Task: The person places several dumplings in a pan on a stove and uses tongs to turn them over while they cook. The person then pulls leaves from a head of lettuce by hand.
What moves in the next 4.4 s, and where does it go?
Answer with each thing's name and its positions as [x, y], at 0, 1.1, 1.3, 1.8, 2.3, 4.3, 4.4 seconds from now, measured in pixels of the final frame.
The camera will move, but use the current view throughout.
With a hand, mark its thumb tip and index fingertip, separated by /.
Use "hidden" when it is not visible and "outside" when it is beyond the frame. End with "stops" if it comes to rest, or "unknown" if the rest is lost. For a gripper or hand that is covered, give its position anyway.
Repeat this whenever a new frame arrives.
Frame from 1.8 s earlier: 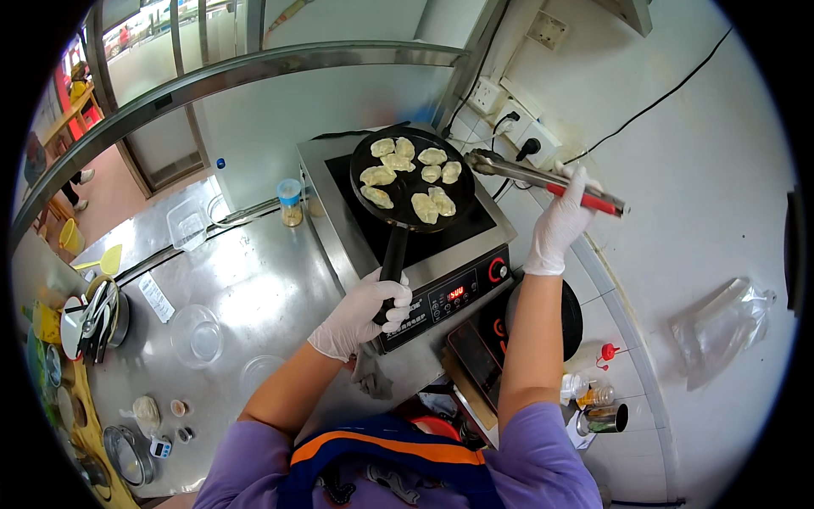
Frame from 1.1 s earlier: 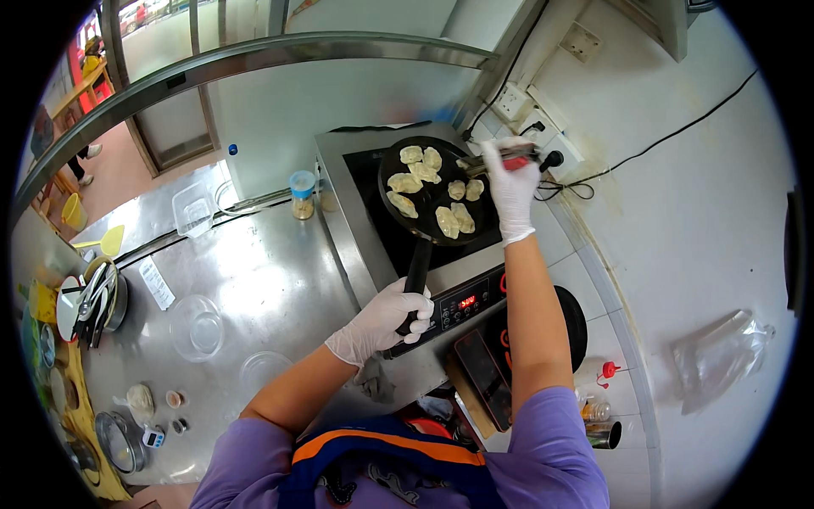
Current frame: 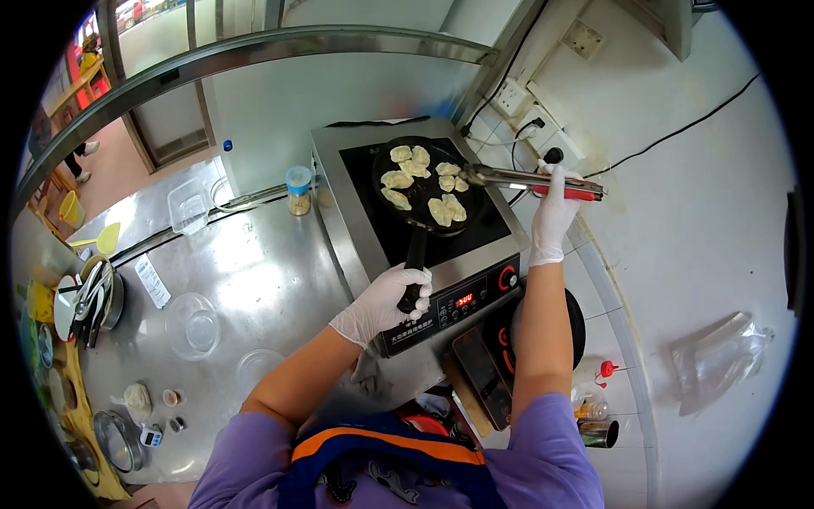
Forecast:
metal tongs with red grips: [534, 182] [492, 178] [476, 167] [478, 181] [495, 149] [582, 237] [586, 251]
pale dumpling: [397, 179] [397, 179] [397, 179] [407, 187] stops
left hand: [429, 279]/[427, 274] [261, 441]/[266, 458] [261, 457]/[265, 468] [245, 442]/[248, 452] [247, 442]/[251, 450] [248, 440]/[253, 451] [251, 437]/[255, 449]
right hand: [557, 168]/[556, 173] [512, 161]/[513, 166] [497, 142]/[498, 150] [485, 155]/[491, 162] [523, 125]/[528, 134] [636, 244]/[622, 238] [643, 262]/[628, 253]

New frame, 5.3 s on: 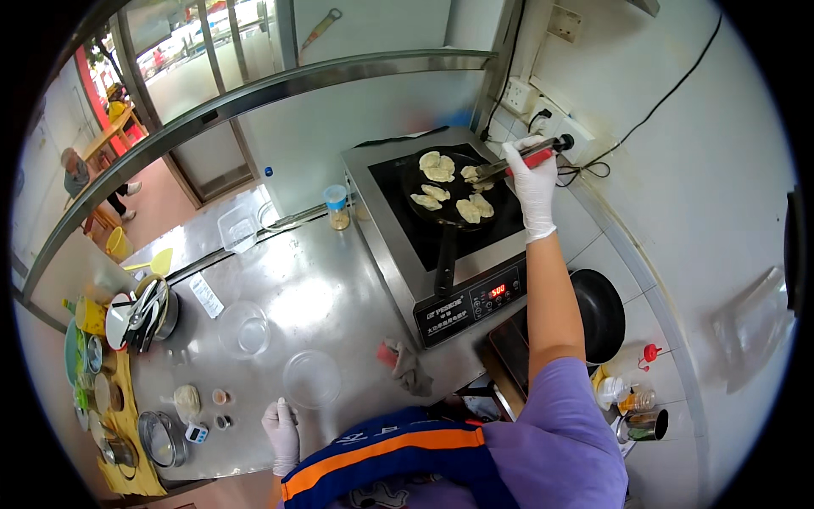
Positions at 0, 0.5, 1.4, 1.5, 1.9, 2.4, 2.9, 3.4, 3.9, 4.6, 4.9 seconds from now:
metal tongs with red grips: [516, 160] [530, 161] [510, 157] [517, 157] [529, 157] [575, 191] [568, 414] [513, 425] [526, 438] [506, 443] [519, 491]
left hand: [282, 399]/[295, 414] [314, 385]/[322, 402] [320, 382]/[327, 397] [316, 383]/[324, 398] [317, 382]/[325, 397] [313, 383]/[322, 397] [378, 360]/[386, 367] [444, 254]/[448, 264] [427, 249]/[437, 256] unknown
right hand: [506, 146]/[524, 145] [526, 146]/[537, 144] [506, 135]/[519, 141] [515, 134]/[528, 139] [529, 135]/[539, 143] [607, 180]/[604, 185] [578, 389]/[584, 393] [510, 439]/[519, 438] [515, 443]/[523, 441] [495, 449]/[504, 447] [517, 501]/[523, 502]

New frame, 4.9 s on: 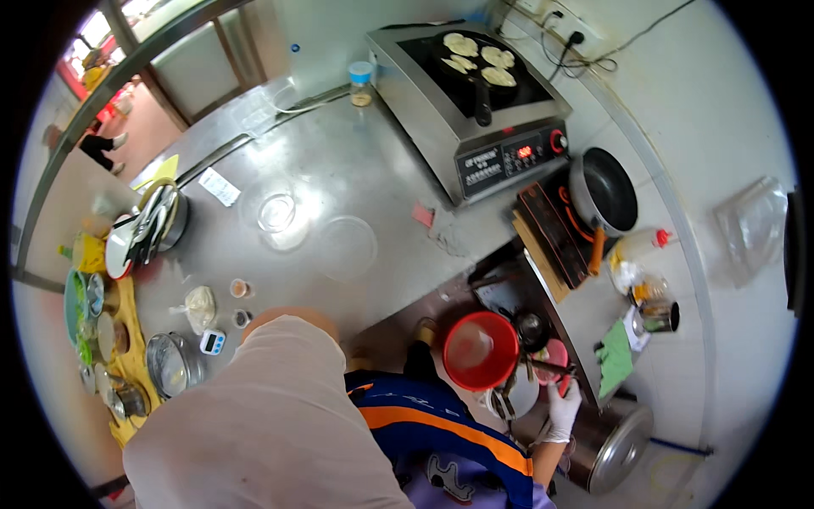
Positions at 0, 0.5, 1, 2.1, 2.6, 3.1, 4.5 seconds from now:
metal tongs with red grips: [555, 372] [702, 395] [681, 327] hidden hidden hidden hidden
ruffled lettuce leaf: hidden hidden hidden [85, 326] [85, 326] [94, 318] [59, 305]
left hand: outside outside [448, 373]/[451, 378] [129, 400]/[135, 397] [72, 368]/[73, 367] [87, 312]/[88, 310] [58, 317]/[61, 308]
right hand: [554, 382]/[560, 385] [726, 407]/[724, 407] [693, 316]/[690, 319] [168, 253]/[173, 249] [177, 317]/[180, 312] [133, 404]/[140, 397] [63, 313]/[63, 307]

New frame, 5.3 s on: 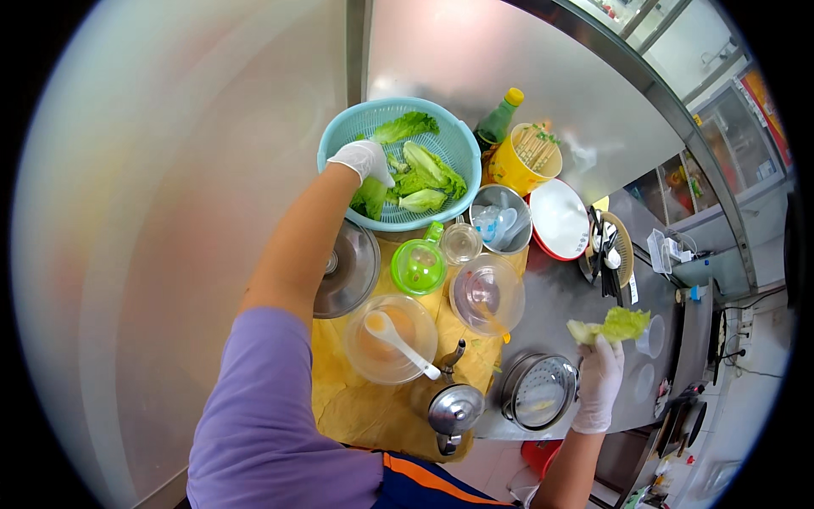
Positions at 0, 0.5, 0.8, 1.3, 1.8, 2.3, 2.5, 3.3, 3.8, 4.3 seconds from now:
ruffled lettuce leaf: [610, 327] [605, 364] [626, 323] [546, 297] [616, 440] [603, 494] [605, 490] [586, 489] [594, 483] [595, 486]
long lettuce leaf with pale rib: [432, 168] [444, 177] [436, 112] [525, 346] [598, 448] [611, 469] [599, 488] outside [578, 494] [574, 493]
left hand: [384, 180]/[372, 166] [422, 157]/[435, 147] [418, 111]/[436, 111] [485, 307]/[490, 259] [576, 416]/[585, 385] [602, 436]/[614, 435] [597, 463]/[604, 462] [560, 502]/[580, 483] [568, 494]/[577, 471] [578, 475]/[580, 460]
right hand: [600, 337]/[597, 325] [593, 377]/[592, 364] [604, 349]/[606, 322] [524, 326]/[526, 294] [604, 459]/[623, 423] [601, 503]/[606, 494] [607, 502]/[615, 483] [577, 497]/[592, 478] [583, 493]/[600, 475] [590, 492]/[607, 480]

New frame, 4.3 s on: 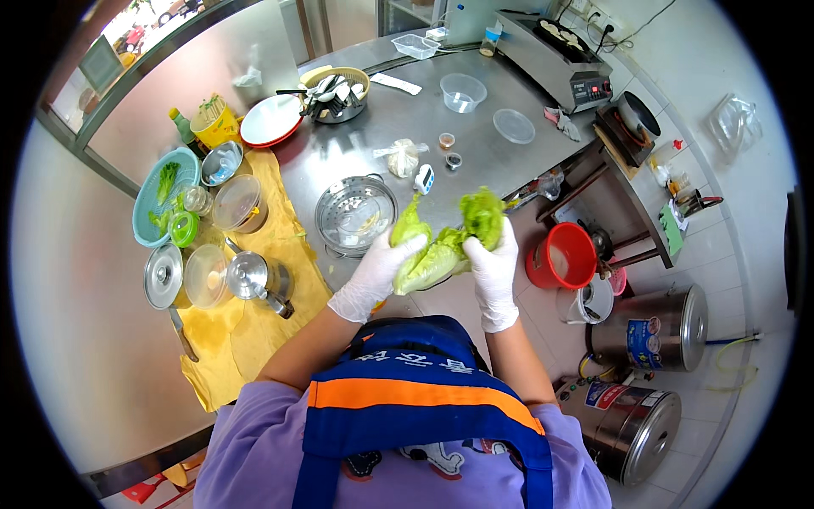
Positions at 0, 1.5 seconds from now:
ruffled lettuce leaf: [471, 229] [541, 223]
long lettuce leaf with pale rib: [420, 252] [320, 195]
left hand: [419, 235]/[421, 223] [306, 175]/[311, 172]
right hand: [468, 239]/[476, 211] [535, 225]/[543, 207]

